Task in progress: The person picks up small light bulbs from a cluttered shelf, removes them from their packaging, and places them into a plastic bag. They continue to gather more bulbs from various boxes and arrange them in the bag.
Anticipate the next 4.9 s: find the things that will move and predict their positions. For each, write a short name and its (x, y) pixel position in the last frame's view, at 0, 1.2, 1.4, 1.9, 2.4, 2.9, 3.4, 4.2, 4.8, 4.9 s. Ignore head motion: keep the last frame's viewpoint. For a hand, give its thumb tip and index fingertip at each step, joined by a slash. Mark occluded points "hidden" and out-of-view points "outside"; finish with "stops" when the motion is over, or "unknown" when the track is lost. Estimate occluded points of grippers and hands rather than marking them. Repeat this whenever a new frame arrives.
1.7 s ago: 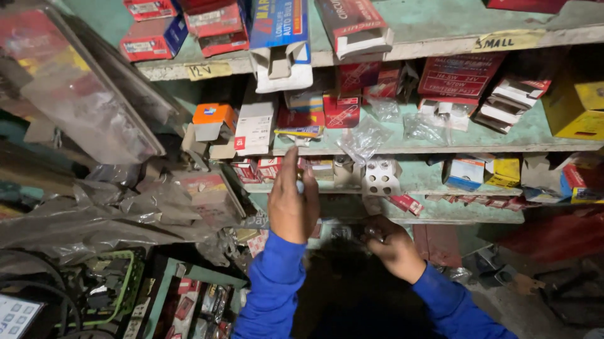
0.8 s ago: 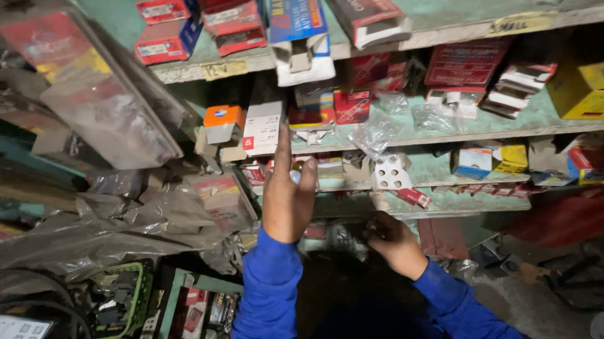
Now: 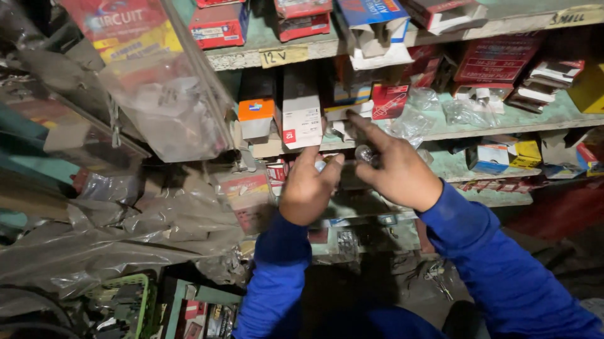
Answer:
handful of assorted small bulbs: (321, 165) (321, 160) (321, 163) (318, 170) (332, 169) (346, 187) (405, 333) (473, 332) (475, 320) (474, 318)
few clear glass bulbs: (365, 155) hidden hidden hidden hidden hidden (480, 272) (482, 285) (496, 274) (491, 267)
left hand: (338, 154)/(331, 147) (337, 151)/(332, 123) (339, 152)/(336, 130) (335, 158)/(322, 123) (342, 156)/(340, 126) (356, 172)/(348, 146) (400, 304)/(402, 302) (480, 300)/(481, 300) (473, 291)/(478, 290) (471, 290)/(475, 289)
right hand: (354, 165)/(348, 116) (353, 129)/(354, 124) (348, 132)/(349, 126) (337, 143)/(341, 139) (372, 185)/(375, 178) (433, 250)/(420, 241) (477, 270)/(466, 258) (477, 303)/(462, 280) (493, 289)/(482, 269) (488, 280)/(474, 259)

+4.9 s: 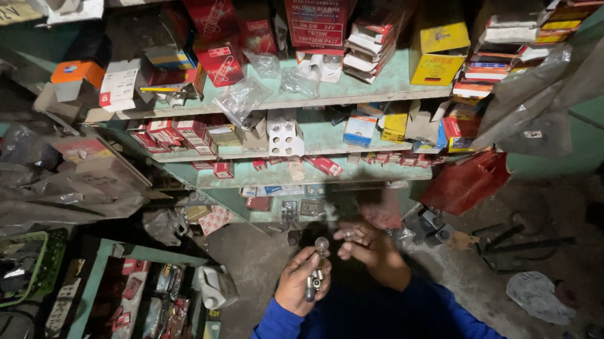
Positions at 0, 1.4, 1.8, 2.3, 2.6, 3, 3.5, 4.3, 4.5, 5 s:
handful of assorted small bulbs: (314, 279) (318, 291) (312, 280) (262, 265) (242, 257) (235, 256) (260, 254) (226, 227) (216, 227) (187, 239)
few clear glass bulbs: (352, 234) (340, 252) (335, 245) (281, 231) (255, 227) (256, 225) (267, 227) (278, 212) (272, 214) (246, 227)
left hand: (317, 255)/(325, 254) (322, 266)/(329, 263) (316, 257)/(324, 259) (269, 241)/(273, 246) (250, 235)/(258, 242) (245, 234)/(251, 241) (267, 238)/(270, 237) (204, 209)/(229, 207) (192, 213)/(213, 206) (158, 226)/(177, 213)
right hand: (344, 246)/(340, 227) (338, 259)/(336, 241) (329, 255)/(329, 233) (276, 238)/(275, 226) (249, 234)/(251, 219) (247, 234)/(253, 209) (253, 230)/(262, 214) (273, 206)/(273, 197) (266, 211)/(264, 208) (232, 233)/(235, 229)

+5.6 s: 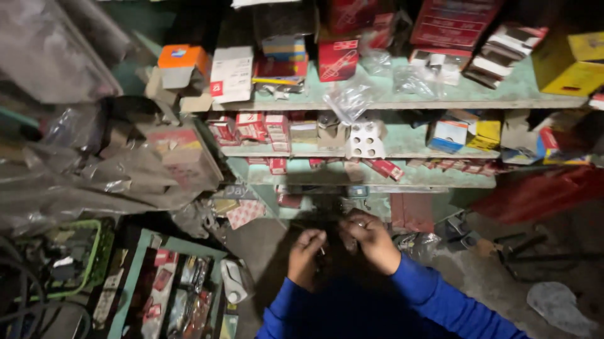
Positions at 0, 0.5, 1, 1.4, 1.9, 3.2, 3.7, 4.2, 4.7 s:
handful of assorted small bulbs: (320, 252) (267, 164) (257, 123) (263, 125) (265, 123) (260, 126) (254, 146) (234, 156) (246, 158)
few clear glass bulbs: (353, 231) (341, 173) (318, 105) (323, 103) (321, 104) (304, 122) (319, 117) (321, 119) (303, 148)
single clear bulb with metal base: hidden hidden hidden hidden (272, 109) (270, 110) (266, 129) (245, 140) (261, 143)
red and yellow bulb box: (279, 73) (279, 73) (282, 81) (284, 83) (284, 83) (292, 80) (299, 76) (299, 75) (293, 90)
left hand: (322, 236)/(322, 235) (280, 146)/(276, 132) (260, 107)/(253, 93) (274, 112)/(262, 99) (277, 115)/(264, 101) (273, 113)/(264, 102) (267, 136)/(258, 125) (248, 146)/(238, 139) (265, 147)/(259, 147)
right hand: (341, 222)/(348, 233) (322, 160)/(327, 153) (300, 96)/(304, 91) (303, 96)/(304, 91) (302, 100)/(300, 84) (293, 105)/(299, 102) (302, 103)/(306, 98) (307, 101)/(311, 100) (297, 126)/(298, 117)

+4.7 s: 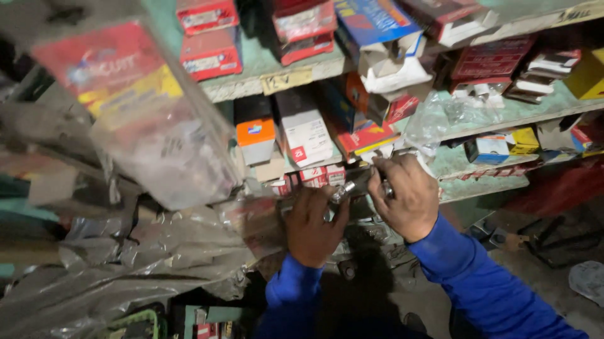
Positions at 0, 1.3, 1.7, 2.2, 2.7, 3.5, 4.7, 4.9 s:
handful of assorted small bulbs: (330, 209) (333, 216) (332, 216) (343, 215) (353, 220) (412, 242) (418, 222) (425, 226)
few clear glass bulbs: (387, 188) (392, 194) (388, 196) (397, 191) (399, 180) (460, 216) (483, 217) (476, 214)
single clear bulb with metal base: (342, 192) (345, 201) (342, 200) (355, 195) (362, 200) (422, 223) (447, 207) (444, 208)
left hand: (345, 194)/(342, 197) (343, 207)/(340, 208) (345, 206)/(345, 209) (353, 201)/(356, 203) (364, 208)/(355, 201) (428, 234)/(427, 224) (440, 215)/(432, 192) (450, 219)/(438, 194)
right hand: (375, 169)/(375, 160) (381, 173)/(376, 158) (378, 176)/(370, 158) (391, 174)/(381, 156) (394, 171)/(386, 153) (423, 220)/(419, 211) (455, 212)/(455, 197) (448, 212)/(444, 197)

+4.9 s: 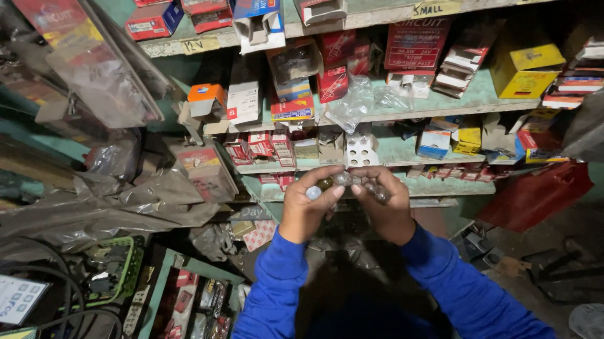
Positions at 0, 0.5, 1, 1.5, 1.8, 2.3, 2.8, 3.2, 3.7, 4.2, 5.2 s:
handful of assorted small bulbs: (319, 189) (317, 182) (332, 196) (351, 209) (330, 210) (321, 219) (338, 266) (382, 299) (370, 280) (358, 262) (353, 283)
few clear glass bulbs: (377, 190) (371, 191) (360, 201) (371, 221) (392, 234) (379, 239) (408, 262) (445, 279) (433, 282) (427, 281) (415, 261)
single clear bulb with metal base: (344, 179) (337, 173) (345, 193) hidden hidden hidden hidden hidden hidden hidden hidden
left hand: (341, 186)/(337, 164) (337, 183)/(333, 161) (352, 199)/(351, 182) (372, 212)/(369, 199) (321, 184)/(343, 187) (314, 201)/(322, 192) (336, 246)/(330, 242) (389, 282)/(388, 286) (385, 278)/(384, 279) (364, 244)/(372, 255) (359, 270)/(364, 261)
right hand: (352, 185)/(354, 172) (348, 186)/(346, 177) (357, 181)/(351, 185) (366, 199)/(367, 209) (386, 218)/(390, 228) (353, 243)/(349, 224) (397, 248)/(391, 241) (431, 269)/(428, 264) (444, 262)/(424, 268) (421, 269)/(420, 264) (410, 255)/(408, 251)

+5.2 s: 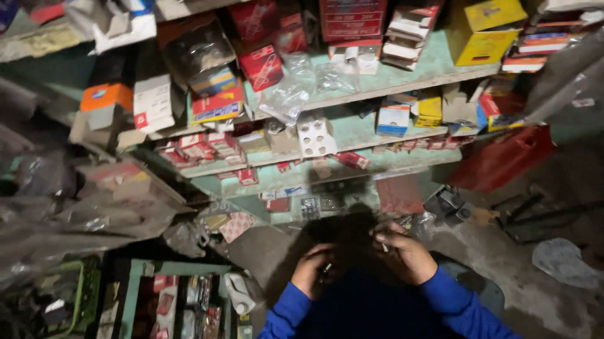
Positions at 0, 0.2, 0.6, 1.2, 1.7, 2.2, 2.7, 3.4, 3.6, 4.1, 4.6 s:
handful of assorted small bulbs: (326, 271) (327, 278) (332, 288) (314, 279) (294, 284) (276, 288) (268, 289) hidden hidden hidden hidden
few clear glass bulbs: (383, 244) (384, 247) (386, 256) (344, 218) (251, 183) (180, 151) (163, 142) (179, 181) (176, 191) (220, 191) (395, 103)
long white box with red 12 label: (153, 103) (153, 103) (153, 103) (153, 103) (153, 103) (144, 93) (136, 86) (154, 105) stops
left hand: (331, 257)/(335, 247) (331, 266)/(332, 250) (333, 284)/(333, 263) (322, 268)/(313, 264) (302, 268)/(295, 265) (282, 272)/(277, 269) (274, 272)/(268, 269) (276, 270)/(271, 267) (278, 273)/(272, 269) (283, 272)/(279, 267) (304, 267)/(304, 261)
right hand: (378, 238)/(375, 234) (376, 243)/(373, 238) (379, 251)/(380, 246) (331, 226)/(329, 216) (241, 184)/(214, 152) (177, 171)/(135, 105) (162, 168)/(120, 85) (174, 205)/(161, 173) (175, 218)/(154, 186) (211, 205)/(189, 173) (379, 111)/(379, 72)

